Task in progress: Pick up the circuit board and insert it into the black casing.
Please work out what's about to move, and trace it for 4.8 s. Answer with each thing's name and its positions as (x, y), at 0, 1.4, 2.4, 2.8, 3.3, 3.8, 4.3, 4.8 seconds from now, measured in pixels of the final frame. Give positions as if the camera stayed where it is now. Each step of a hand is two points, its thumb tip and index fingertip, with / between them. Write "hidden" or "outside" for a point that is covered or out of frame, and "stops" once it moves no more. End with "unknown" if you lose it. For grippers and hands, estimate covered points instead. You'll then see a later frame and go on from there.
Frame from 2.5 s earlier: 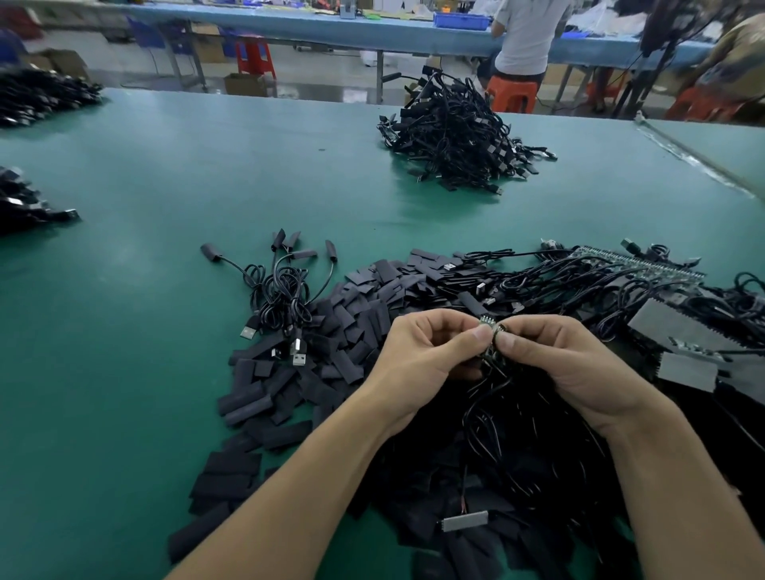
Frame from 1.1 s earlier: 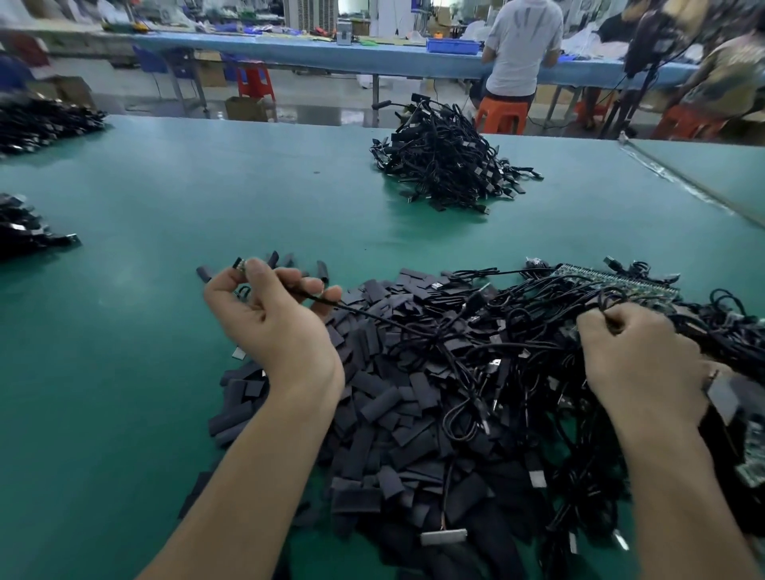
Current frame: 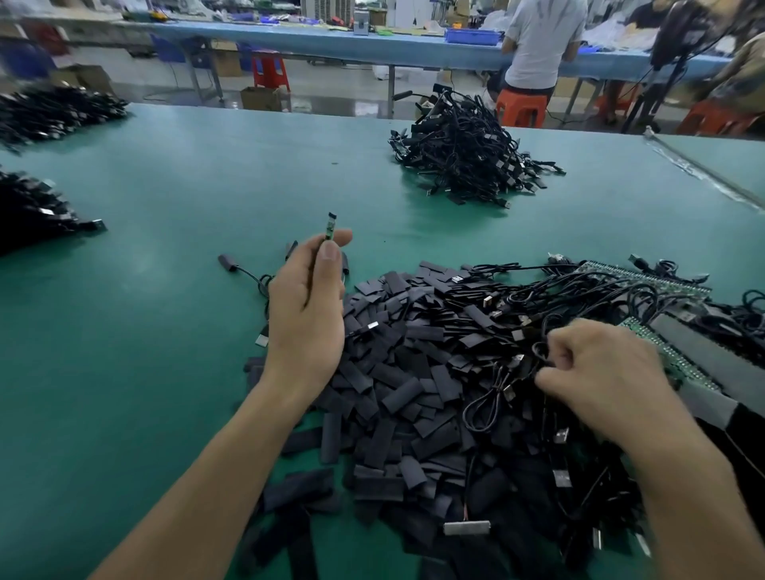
small green circuit board with black cable: (331, 226) (394, 340) (382, 327) (386, 328) (403, 354) (404, 363) (409, 371) (414, 371)
black sleeve casing: hidden (475, 316) (411, 355) (428, 372) (435, 350) (434, 364) (436, 372) (439, 375)
left hand: (323, 242)/(352, 234) (380, 346)/(376, 371) (419, 359)/(370, 359) (416, 349)/(379, 365) (387, 347)/(384, 389) (390, 351)/(376, 396) (398, 359)/(383, 403) (406, 357)/(401, 393)
right hand: (542, 379)/(573, 381) (486, 322)/(479, 306) (422, 361)/(409, 339) (409, 385)/(401, 359) (434, 363)/(429, 340) (429, 381)/(424, 354) (431, 387)/(423, 358) (435, 389)/(433, 367)

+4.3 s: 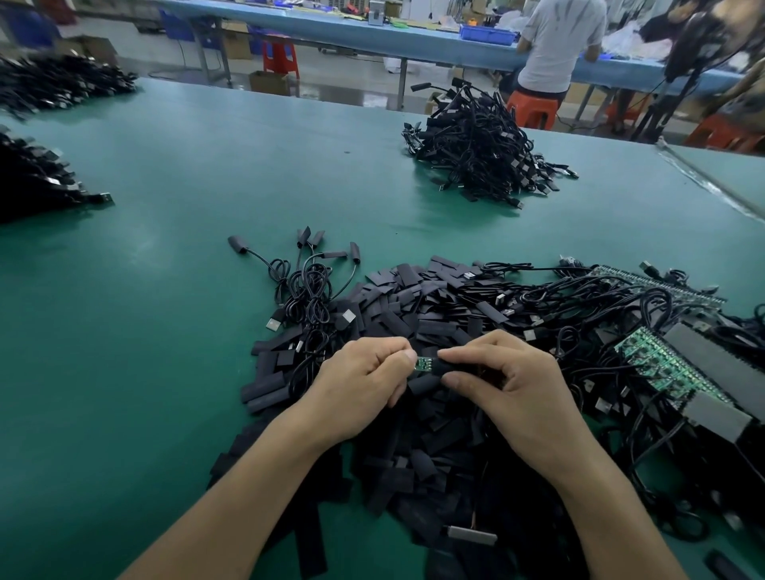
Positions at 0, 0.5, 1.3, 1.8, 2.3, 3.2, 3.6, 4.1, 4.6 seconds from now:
left hand: (412, 351)/(395, 394) (422, 349)/(414, 385) (428, 350)/(421, 390) (420, 358)/(424, 344) (419, 361)/(425, 348) (418, 367)/(420, 355) (417, 366)/(415, 357) stops

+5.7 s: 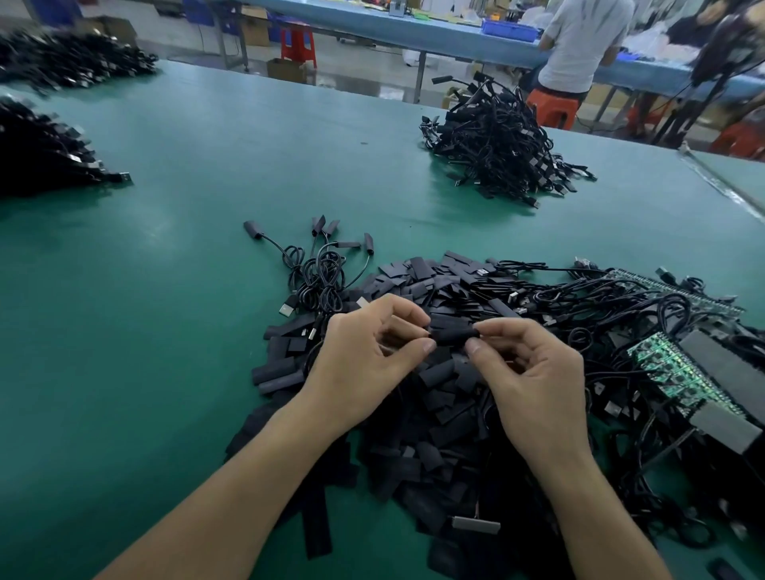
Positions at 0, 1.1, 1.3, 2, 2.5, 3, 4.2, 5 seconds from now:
black sleeve casing: (453, 335) (361, 248) (347, 235) stops
green circuit board strip with cables: (678, 371) (618, 339) (553, 335) (533, 333) (527, 346) (518, 345) (545, 339) hidden
small green circuit board with black cable: hidden hidden hidden (514, 317) (506, 324) (504, 320) (491, 306) (358, 232)
left hand: (429, 344)/(426, 328) (363, 239)/(348, 237) (441, 278)/(436, 279) (519, 324)/(516, 319) (507, 334)/(503, 334) (506, 327)/(509, 327) (488, 291)/(494, 298) (330, 217)/(338, 220)
right hand: (469, 340)/(474, 330) (622, 362)/(593, 315) (561, 342)/(547, 307) (525, 322)/(525, 318) (510, 325)/(507, 335) (514, 324)/(498, 332) (543, 310)/(537, 327) (603, 289)/(600, 321)

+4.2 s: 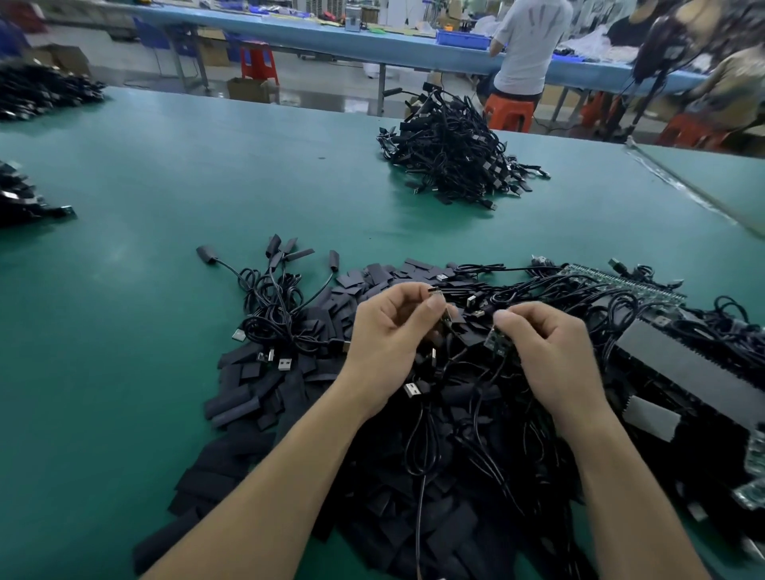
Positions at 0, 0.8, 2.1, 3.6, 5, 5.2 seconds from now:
green circuit board strip with cables: (497, 342) hidden hidden (573, 367) stops
small green circuit board with black cable: (443, 313) (295, 254) hidden (382, 319) (403, 332) (402, 328)
left hand: (439, 299)/(445, 306) (265, 241)/(272, 244) (226, 244)/(261, 256) (364, 320)/(377, 314) (395, 330)/(398, 334) (384, 320)/(390, 326)
right hand: (496, 312)/(492, 330) (548, 288)/(550, 319) (498, 308)/(488, 309) (485, 332)/(488, 321) (419, 352)/(423, 326) (424, 355)/(429, 333)

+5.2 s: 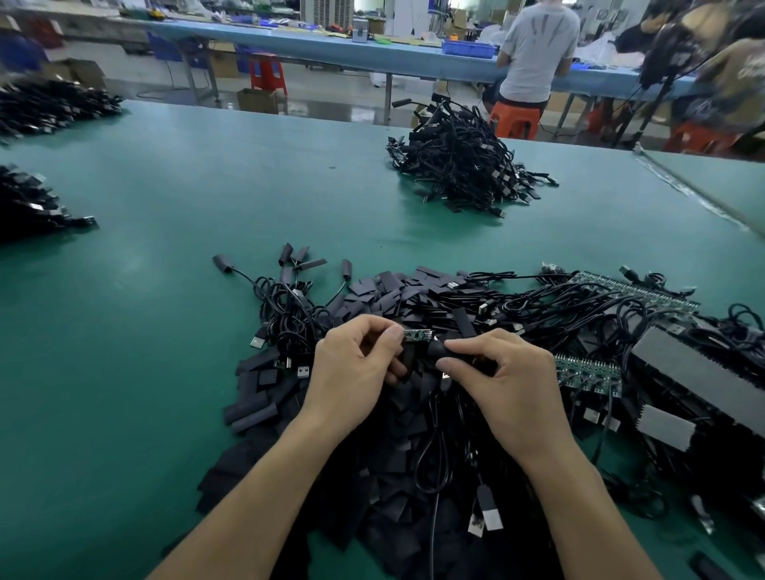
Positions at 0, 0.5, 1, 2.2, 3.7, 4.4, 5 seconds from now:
black sleeve casing: (446, 349) (485, 352) (499, 340) (444, 356) (466, 335) (444, 355) (438, 357)
left hand: (397, 328)/(404, 334) (406, 341)/(407, 337) (408, 341)/(396, 327) (414, 343)/(406, 344) (384, 338)/(409, 336) (424, 346)/(429, 355) (419, 341)/(425, 350)
right hand: (437, 362)/(442, 341) (472, 356)/(474, 330) (495, 340)/(492, 323) (427, 368)/(431, 340) (475, 341)/(468, 329) (433, 364)/(432, 336) (424, 362)/(425, 336)

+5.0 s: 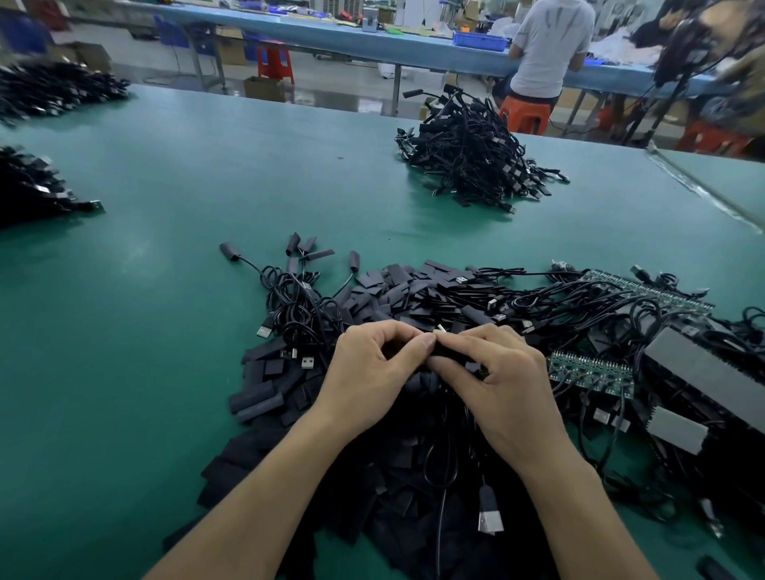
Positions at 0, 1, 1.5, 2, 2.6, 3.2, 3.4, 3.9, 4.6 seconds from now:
small green circuit board with black cable: hidden (437, 328) (434, 329) (431, 331) (430, 344) (431, 338) (431, 341) (432, 329) (435, 354)
black sleeve casing: (447, 352) (450, 346) (444, 344) (467, 342) (460, 354) (464, 344) (465, 351) (470, 336) (468, 357)
left hand: (428, 335)/(435, 345) (436, 341)/(433, 330) (426, 339)/(430, 334) (413, 338)/(418, 326) (411, 340)/(423, 328) (409, 337)/(420, 327) (411, 340)/(422, 329) (409, 327)/(420, 317) (417, 353)/(418, 332)
right hand: (433, 357)/(435, 330) (459, 347)/(445, 330) (436, 353)/(438, 322) (457, 353)/(460, 326) (451, 367)/(450, 338) (451, 354)/(453, 319) (450, 357)/(455, 335) (458, 349)/(465, 314) (453, 364)/(458, 346)

